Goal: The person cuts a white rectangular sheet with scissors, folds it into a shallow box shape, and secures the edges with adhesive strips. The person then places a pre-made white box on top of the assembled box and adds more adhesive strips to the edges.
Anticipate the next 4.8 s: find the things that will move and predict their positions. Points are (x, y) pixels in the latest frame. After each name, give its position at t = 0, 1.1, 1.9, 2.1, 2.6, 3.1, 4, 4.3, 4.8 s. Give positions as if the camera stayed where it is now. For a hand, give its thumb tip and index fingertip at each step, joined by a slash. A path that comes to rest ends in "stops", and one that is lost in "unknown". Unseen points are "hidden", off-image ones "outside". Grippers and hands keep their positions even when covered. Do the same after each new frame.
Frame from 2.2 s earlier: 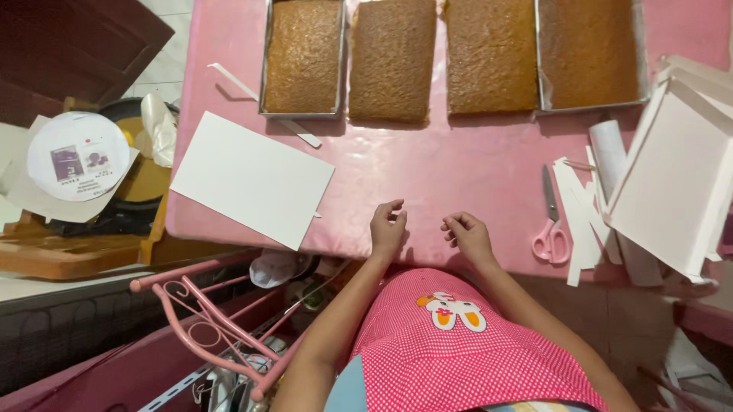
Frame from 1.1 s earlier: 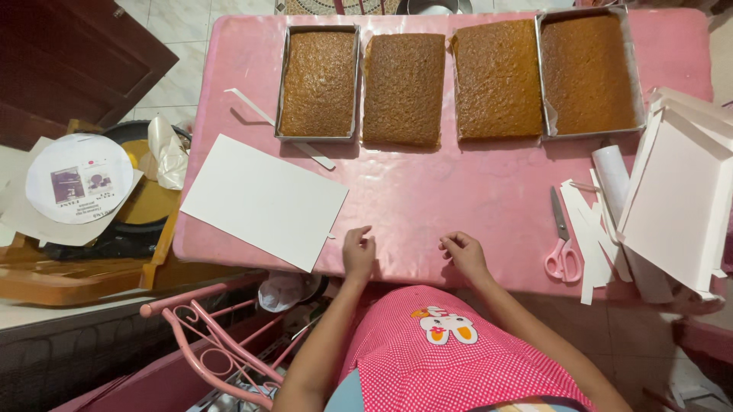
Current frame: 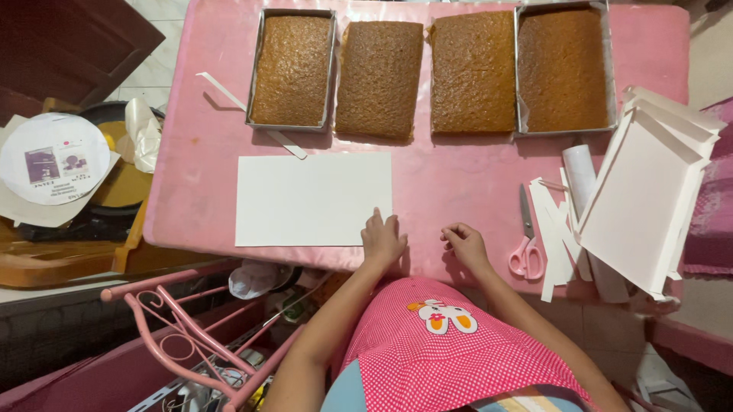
white rectangular cardboard sheet: (315, 200) (390, 198) (401, 200) (401, 202) (403, 201) stops
left hand: (406, 234)/(393, 216) (419, 236)/(416, 223) (378, 243)/(368, 217) (385, 239)/(375, 214) (402, 233)/(391, 208) (416, 229)/(403, 206) (375, 242)/(366, 219) (375, 244)/(365, 220) (397, 226)/(384, 204)
right hand: (443, 229)/(441, 230) (468, 237)/(467, 231) (454, 242)/(457, 234) (444, 244)/(448, 235) (447, 239)/(446, 230) (461, 239)/(460, 232) (450, 235)/(457, 225) (451, 235)/(458, 223) (446, 243)/(449, 222)

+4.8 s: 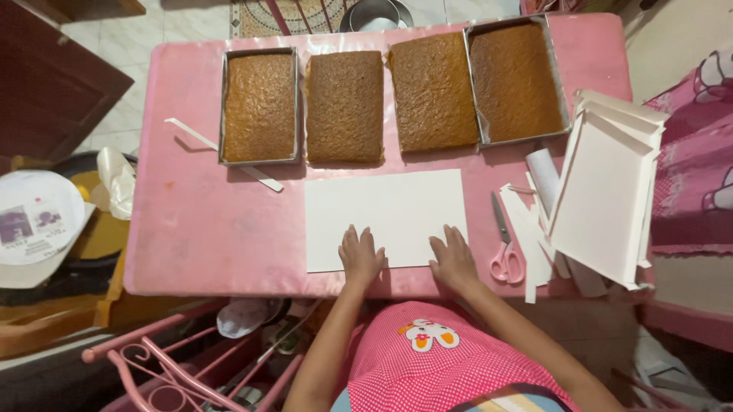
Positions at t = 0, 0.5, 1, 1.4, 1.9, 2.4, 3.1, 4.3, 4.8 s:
pink-handled scissors: (505, 243) (505, 243) (505, 243) (505, 243) (505, 243) (505, 243) (505, 253) (482, 316) (471, 291)
left hand: (384, 250)/(369, 230) (365, 251)/(353, 229) (357, 257)/(346, 233) (381, 249)/(367, 229) (390, 254)/(378, 233) (405, 279)/(404, 254) (396, 284)/(399, 261) (390, 262)/(392, 255) (393, 263)/(393, 256)
right hand: (434, 261)/(434, 239) (430, 251)/(435, 238) (431, 245)/(437, 235) (437, 247)/(438, 233) (448, 253)/(449, 241) (472, 274)/(473, 265) (485, 275)/(509, 257) (481, 328)/(475, 318) (469, 302)/(466, 294)

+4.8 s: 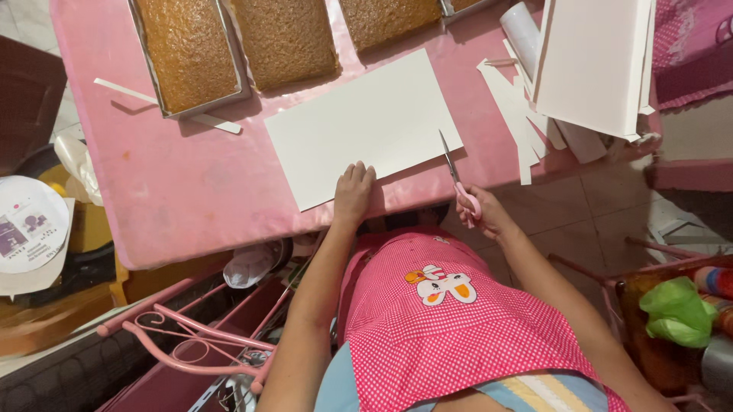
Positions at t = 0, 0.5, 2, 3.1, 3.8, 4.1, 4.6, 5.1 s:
white rectangular cardboard sheet: (363, 130) (363, 129) (380, 124) stops
pink-handled scissors: (457, 182) (456, 179) (455, 186) (389, 223) (384, 223) stops
left hand: (373, 175)/(371, 167) (372, 176)/(371, 167) (392, 169)/(393, 159) (337, 197)/(335, 197) (346, 203)/(335, 190) stops
right hand: (456, 194)/(454, 188) (454, 192)/(453, 185) (459, 196)/(454, 189) (393, 237)/(389, 224) (387, 237)/(382, 224) stops

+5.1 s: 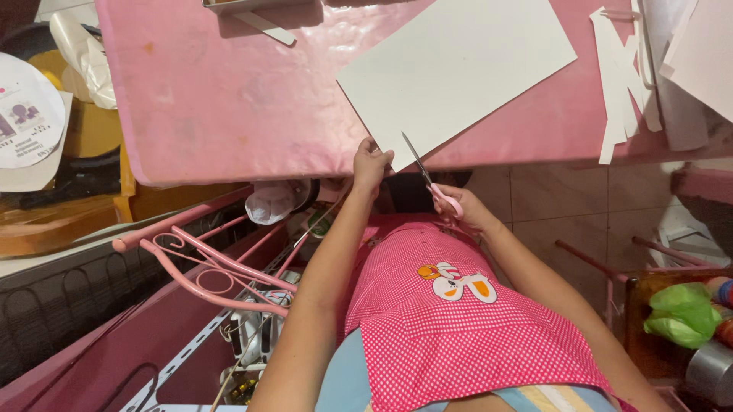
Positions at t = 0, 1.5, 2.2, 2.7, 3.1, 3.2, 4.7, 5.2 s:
white rectangular cardboard sheet: (456, 66) (425, 115) (453, 94) (439, 78) (458, 30) (454, 48) (433, 66) (431, 70)
pink-handled scissors: (432, 183) (572, 102) (577, 80) stops
left hand: (391, 151)/(382, 137) (351, 185)/(339, 154) (355, 125)/(350, 98) (339, 64)/(345, 42) (373, 100)/(374, 103) (382, 110)/(378, 111) (360, 138)/(346, 132) (356, 142)/(342, 133)
right hand: (433, 199)/(427, 183) (551, 130)/(577, 103) (526, 101)/(541, 64) (497, 55)/(497, 45) (509, 68)/(507, 64) (502, 78)/(499, 75) (495, 134)/(498, 121) (564, 115)/(593, 83)

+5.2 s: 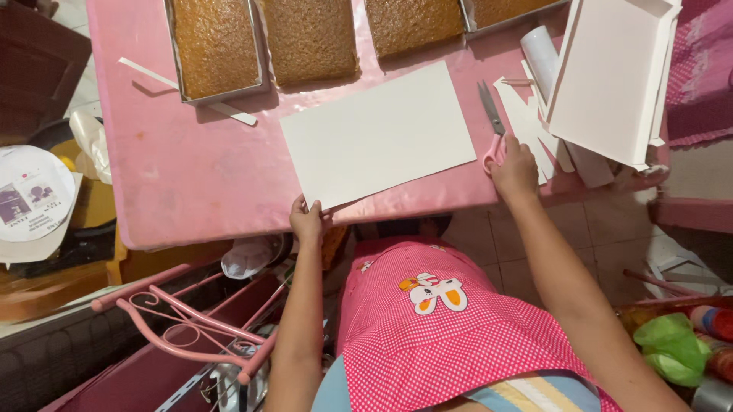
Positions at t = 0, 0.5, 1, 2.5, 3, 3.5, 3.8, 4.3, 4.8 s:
pink-handled scissors: (499, 134) (481, 187) (484, 216) (467, 195) (467, 195) (467, 191) stops
right hand: (489, 165)/(507, 138) (480, 208)/(485, 190) (493, 226)/(483, 221) (474, 204)/(463, 200) (472, 204)/(464, 202) (473, 201)/(465, 203) (472, 199)/(464, 200) stops

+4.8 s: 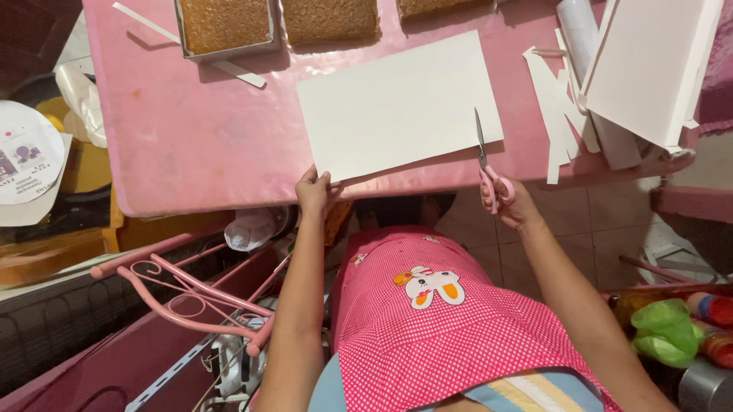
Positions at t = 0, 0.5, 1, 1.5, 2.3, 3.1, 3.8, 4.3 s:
white rectangular cardboard sheet: (400, 108) (409, 97) stops
pink-handled scissors: (484, 166) (463, 192) (384, 205) (373, 201) (370, 202) (369, 201) (368, 197) (374, 202)
left hand: (330, 170)/(318, 160) (349, 172)/(345, 165) (349, 172)/(349, 167) (351, 170)/(351, 166) (351, 172)/(351, 168) stops
right hand: (492, 174)/(482, 175) (476, 201)/(459, 194) (389, 218)/(385, 208) (374, 213)/(373, 202) (372, 218)/(370, 204) (372, 218)/(368, 204) (370, 213)/(367, 200) (379, 216)/(376, 201)

